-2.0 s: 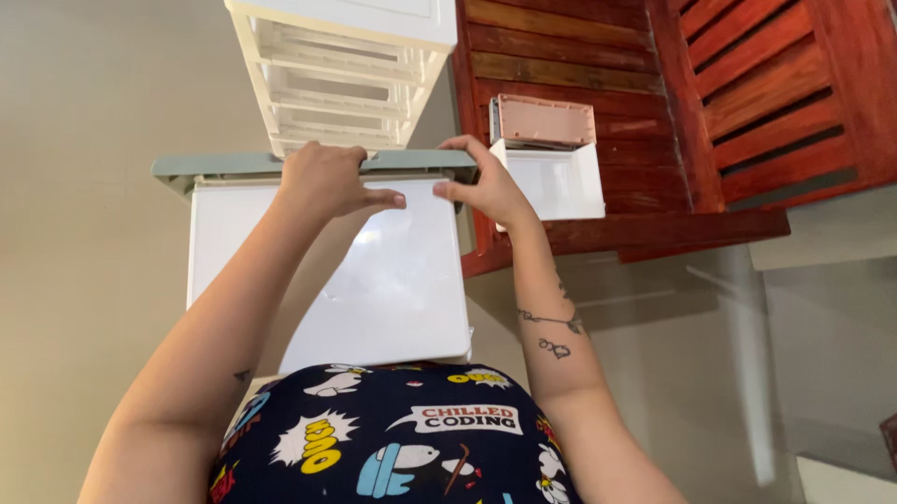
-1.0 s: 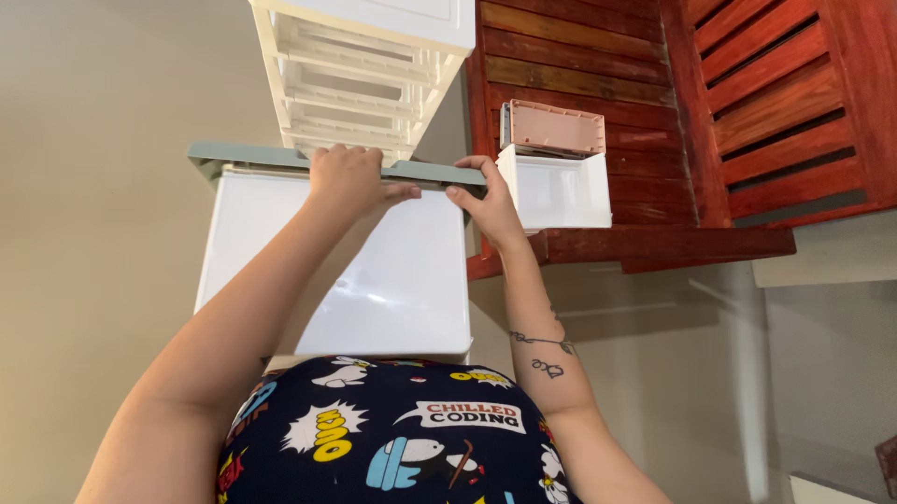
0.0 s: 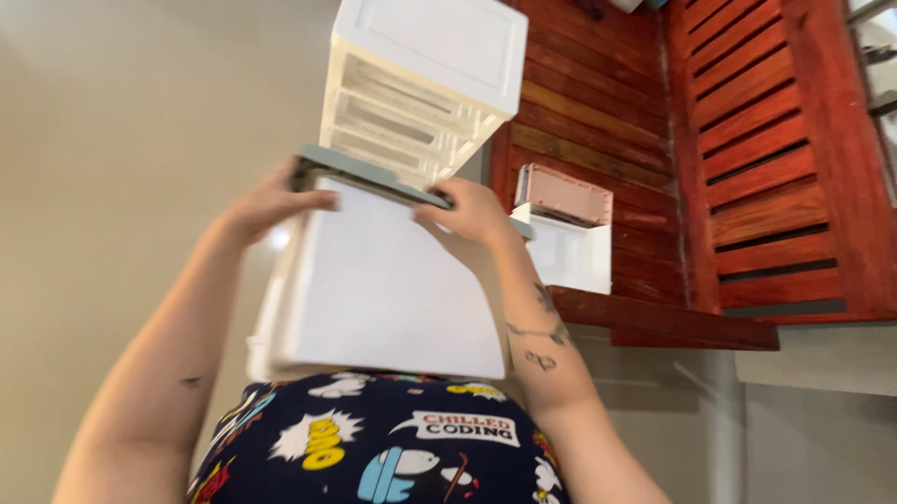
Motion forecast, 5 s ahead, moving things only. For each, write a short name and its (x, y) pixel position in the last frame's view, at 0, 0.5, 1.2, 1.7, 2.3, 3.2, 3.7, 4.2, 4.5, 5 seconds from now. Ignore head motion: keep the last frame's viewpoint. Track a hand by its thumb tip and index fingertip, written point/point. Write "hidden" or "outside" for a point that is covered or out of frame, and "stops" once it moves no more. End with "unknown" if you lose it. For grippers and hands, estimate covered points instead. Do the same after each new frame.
white drawer with gray-green front: (392, 277) (396, 288) (398, 279) (379, 244) (387, 238) (381, 230) (380, 232) (381, 240) (380, 244) (381, 248)
left hand: (332, 198)/(320, 159) (363, 217)/(353, 194) (344, 196)/(337, 190) (284, 160)/(315, 183) (319, 244)/(304, 231) (327, 254)/(321, 248) (337, 254)/(320, 231) (331, 265)/(321, 240) (339, 254)/(320, 238) (336, 250)/(321, 229)
right hand: (419, 219)/(436, 202) (364, 216)/(370, 190) (385, 200)/(393, 179) (388, 220)/(378, 179) (385, 300)/(376, 281) (424, 264)/(435, 255) (427, 253)/(434, 247) (430, 255)/(436, 245) (432, 266)/(438, 251) (431, 268)/(438, 254)

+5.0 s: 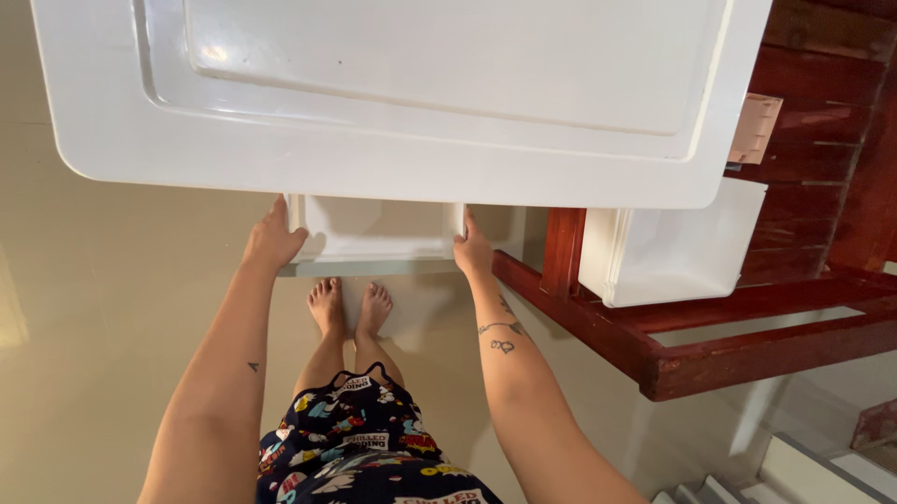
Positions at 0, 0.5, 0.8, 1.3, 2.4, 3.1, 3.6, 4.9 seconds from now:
white drawer with gray-green front: (376, 231) (378, 237) (382, 237) (378, 245) hidden (279, 135) stops
white plastic drawer bin: (676, 245) (676, 245) (676, 245) (676, 245) (676, 245) (676, 245) (640, 221) (621, 218)
left hand: (306, 232)/(277, 189) (310, 225)/(283, 192) (316, 197)/(306, 186) (242, 234)/(251, 237) (357, 182)/(383, 180) (505, 279)/(514, 286) (566, 214)/(545, 203) (544, 224)/(529, 217)
right hand: (457, 236)/(469, 208) (461, 229)/(471, 197) (462, 202)/(467, 188) (460, 234)/(469, 252) (443, 183)/(423, 172) (533, 288)/(526, 275) (587, 251)/(602, 271) (585, 273)/(589, 270)

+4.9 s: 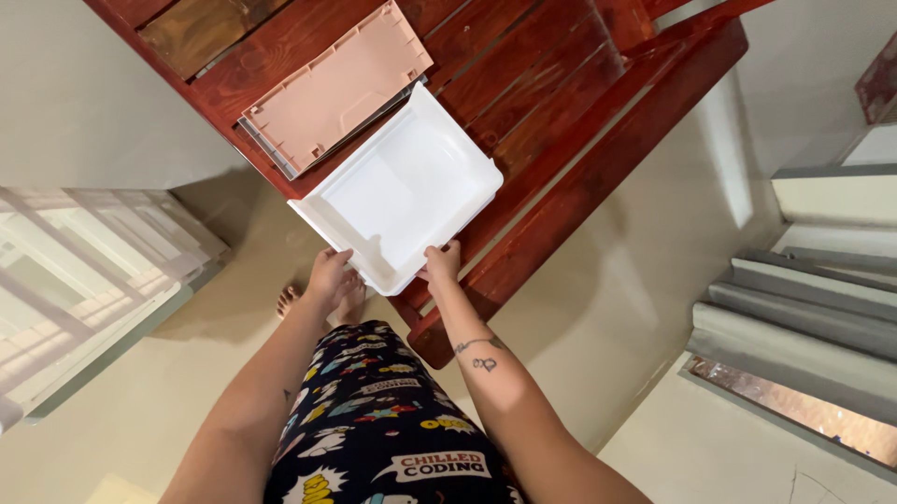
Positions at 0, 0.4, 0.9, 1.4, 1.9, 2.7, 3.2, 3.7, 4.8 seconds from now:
white plastic drawer bin: (399, 192) (371, 192) outside outside outside outside stops
pink drawer front panel: (338, 88) (338, 88) (338, 88) (338, 88) (338, 88) (338, 88) (338, 88) (331, 110) outside
left hand: (350, 249)/(344, 247) (339, 279)/(342, 274) (228, 464)/(172, 401) outside outside (218, 455)/(220, 428) (290, 259)/(286, 247) (322, 244)/(321, 238) (212, 379)/(207, 329)
right hand: (426, 252)/(439, 238) (421, 280)/(437, 258) (318, 348)/(301, 294) outside outside (228, 378)/(226, 343) (315, 214)/(317, 203) (333, 194)/(338, 182) (298, 463)/(289, 461)

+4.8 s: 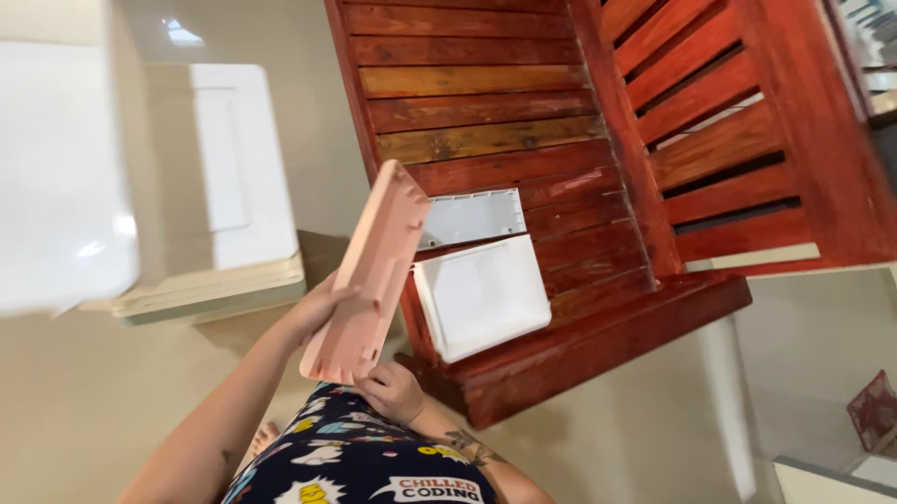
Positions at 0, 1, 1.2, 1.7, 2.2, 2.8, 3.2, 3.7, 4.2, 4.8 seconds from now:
white plastic drawer bin: (49, 175) (49, 175) (49, 175) (83, 236) (138, 293) (209, 296) (205, 296) (201, 299) (198, 295) (214, 245)
pink drawer front panel: (367, 273) (63, 487) outside outside outside (4, 336) outside outside outside outside
left hand: (358, 290)/(358, 268) (76, 441)/(144, 401) (24, 450)/(126, 423) outside outside outside/(80, 330) outside/(63, 348) (13, 362)/(53, 373) (26, 314)/(77, 323) outside/(94, 284)
right hand: (360, 393)/(359, 384) outside outside outside (85, 455)/(74, 393) outside outside/(0, 170) outside outside outside

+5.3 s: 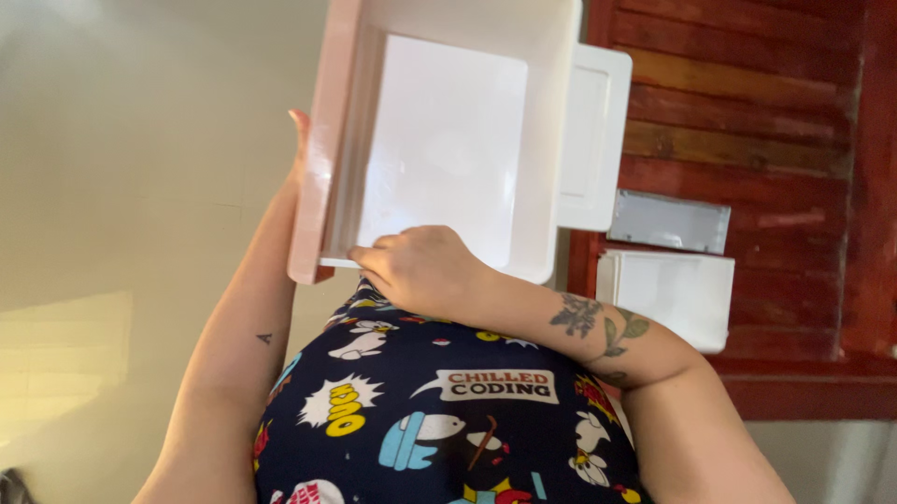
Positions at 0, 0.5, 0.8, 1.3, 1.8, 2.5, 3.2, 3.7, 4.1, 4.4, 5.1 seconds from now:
white plastic drawer bin: (446, 143) (446, 138) (444, 138) (443, 137) (415, 104) (471, 109) (611, 165) (508, 182) (377, 224) (328, 201) (489, 156)
pink drawer front panel: (322, 133) (311, 124) (318, 124) (323, 122) (306, 87) (363, 96) (492, 187) (463, 266) (371, 307) (319, 301) (399, 239)
left hand: (290, 109)/(355, 122) (282, 104)/(340, 114) (285, 103)/(343, 119) (288, 111)/(347, 121) (269, 100)/(338, 104) (336, 124)/(382, 115) (460, 230)/(448, 183) (436, 298)/(402, 244) (371, 332)/(361, 256) (334, 313)/(311, 272) (363, 288)/(331, 245)
right hand: (365, 275)/(359, 262) (375, 265)/(364, 257) (353, 263)/(358, 258) (357, 263)/(356, 253) (380, 260)/(360, 245) (447, 242)/(434, 221) (516, 267)/(500, 210) (547, 272)/(603, 246) (480, 329)/(497, 246) (449, 325)/(449, 275) (497, 205)/(562, 162)

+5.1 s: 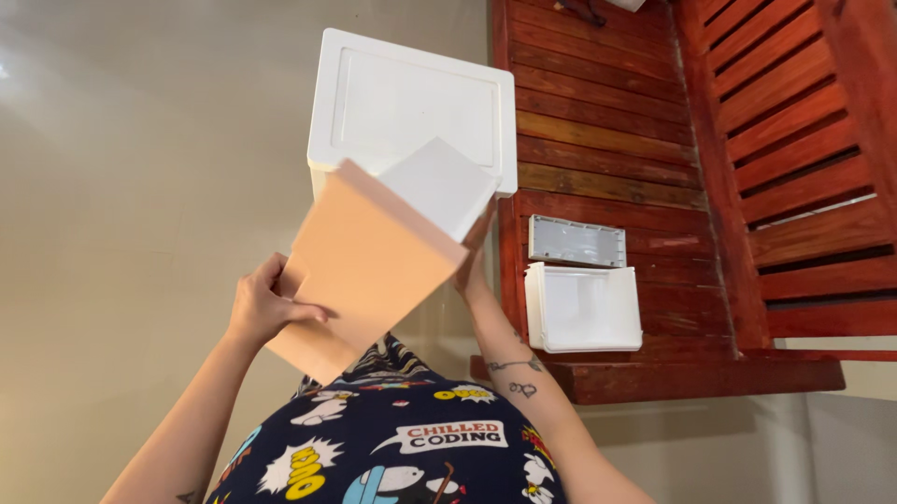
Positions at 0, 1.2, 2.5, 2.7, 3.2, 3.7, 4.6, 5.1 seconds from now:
white plastic drawer bin: (435, 193) (378, 372) (387, 408) (389, 405) (389, 385) (391, 373) (395, 332) (401, 326)
pink drawer front panel: (360, 269) (246, 356) (260, 405) (263, 399) (270, 376) (262, 362) (307, 318) (306, 300)
left hand: (328, 316)/(294, 280) (243, 239)/(308, 222) (210, 258)/(330, 265) (231, 246)/(328, 269) (220, 241)/(321, 273) (186, 271)/(284, 300) (317, 277)/(339, 290) (345, 237)/(323, 198)
right hand: (445, 233)/(494, 197) (463, 347)/(415, 318) (372, 423)/(336, 341) (372, 415)/(341, 334) (379, 384)/(351, 306) (427, 273)/(422, 280) (423, 222)/(435, 213) (368, 233)/(404, 216)

